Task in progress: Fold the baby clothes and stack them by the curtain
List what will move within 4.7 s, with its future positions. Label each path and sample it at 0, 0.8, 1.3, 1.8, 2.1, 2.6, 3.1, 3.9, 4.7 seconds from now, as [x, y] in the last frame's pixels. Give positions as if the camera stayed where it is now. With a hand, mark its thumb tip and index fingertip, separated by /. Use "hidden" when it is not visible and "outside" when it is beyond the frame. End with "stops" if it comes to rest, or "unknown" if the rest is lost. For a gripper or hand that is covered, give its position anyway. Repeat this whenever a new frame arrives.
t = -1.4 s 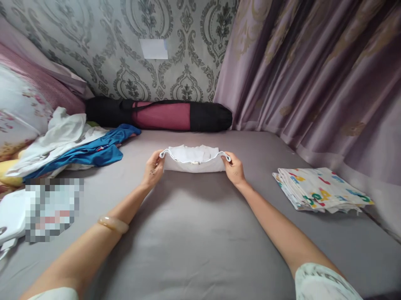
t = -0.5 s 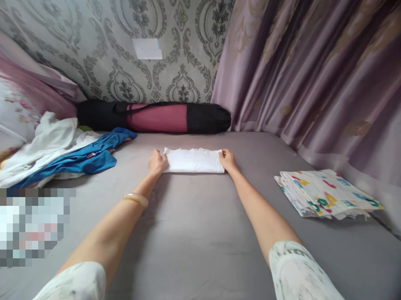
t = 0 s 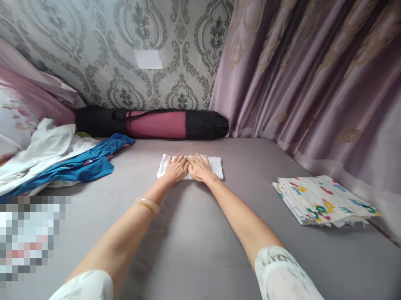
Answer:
left hand: [188, 165]/[189, 159] [186, 167]/[184, 159] [179, 168]/[174, 160] [179, 168]/[174, 160] [182, 164]/[180, 158] [182, 168]/[178, 160] [174, 168]/[171, 160] [170, 170]/[169, 162] [171, 171]/[170, 163]
right hand: [189, 165]/[187, 159] [193, 167]/[194, 159] [202, 166]/[203, 159] [202, 166]/[202, 159] [197, 164]/[198, 157] [197, 167]/[199, 160] [204, 167]/[205, 160] [200, 163]/[204, 156] [184, 165]/[185, 159]

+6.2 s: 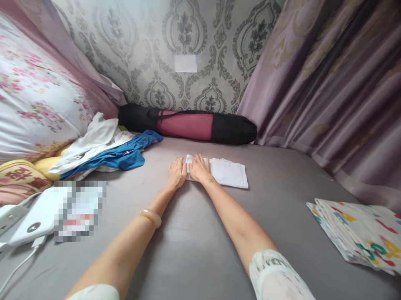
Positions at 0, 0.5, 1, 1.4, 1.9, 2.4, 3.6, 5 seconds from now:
folded white baby garment: [215, 171] [215, 171] [214, 171] [213, 172] [214, 171] [214, 172] [212, 171] [217, 201]
left hand: [184, 164]/[183, 159] [182, 162]/[182, 158] [195, 172]/[197, 164] [195, 171]/[196, 166] [212, 171]/[211, 164] [207, 167]/[204, 161] [195, 160]/[197, 160] [181, 209]/[190, 208]
right hand: [190, 163]/[192, 157] [183, 167]/[185, 158] [201, 169]/[201, 162] [211, 165]/[210, 157] [215, 171]/[213, 163] [222, 168]/[222, 163] [234, 166]/[234, 164] [260, 223]/[244, 218]

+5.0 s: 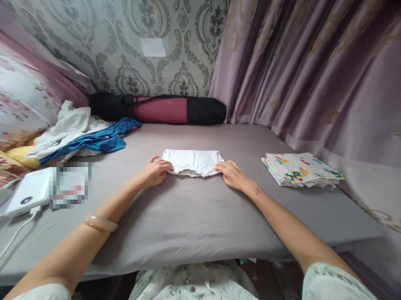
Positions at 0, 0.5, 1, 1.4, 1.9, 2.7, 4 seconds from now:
left hand: [164, 172]/[173, 172] [192, 162]/[192, 154] [190, 164]/[191, 156] [190, 160]/[191, 154] [184, 160]/[184, 154] [179, 159]/[177, 153] [160, 156]/[161, 152]
right hand: [226, 173]/[215, 172] [192, 161]/[192, 152] [193, 158]/[191, 153] [192, 159]/[192, 152] [196, 161]/[200, 152] [207, 159]/[211, 152] [174, 160]/[178, 154]

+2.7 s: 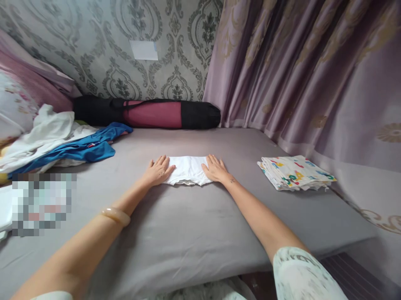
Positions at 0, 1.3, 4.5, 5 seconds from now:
folded white baby garment: [188, 170] [190, 171] [195, 164] [264, 153]
left hand: [174, 167]/[171, 160] [153, 164]/[154, 160] [185, 151]/[177, 153] [251, 148]/[243, 148]
right hand: [203, 165]/[207, 157] [168, 168]/[172, 160] [229, 166]/[227, 165] [288, 145]/[288, 148]

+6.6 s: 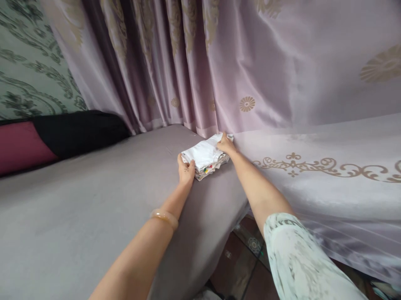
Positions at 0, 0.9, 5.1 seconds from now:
right hand: [219, 144]/[222, 134] [203, 144]/[203, 141] [27, 263]/[44, 260]

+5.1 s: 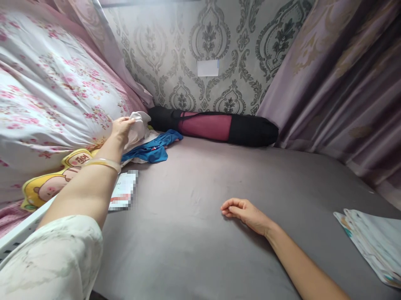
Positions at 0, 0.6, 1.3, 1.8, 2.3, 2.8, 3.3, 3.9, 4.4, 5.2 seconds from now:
pinkish-white long-sleeved baby shirt: [137, 129] [178, 148] [201, 170] [243, 175] [235, 191] [238, 187] [249, 146] [249, 139] [246, 138] [251, 145]
left hand: [140, 119]/[138, 119] [200, 146]/[202, 146] [224, 188]/[220, 172] [207, 173]/[210, 172] [211, 172]/[209, 172] [219, 169]/[216, 168] [221, 112]/[217, 116] [227, 100]/[223, 104] [229, 97]/[225, 101] [217, 102]/[219, 104]
right hand: [226, 208]/[224, 210] [221, 183]/[218, 185] [234, 173]/[232, 175] [276, 158]/[271, 160] [271, 180]/[266, 179] [271, 177]/[264, 175] [298, 129]/[291, 131] [296, 114]/[292, 119] [297, 108]/[292, 113] [306, 107]/[297, 115]

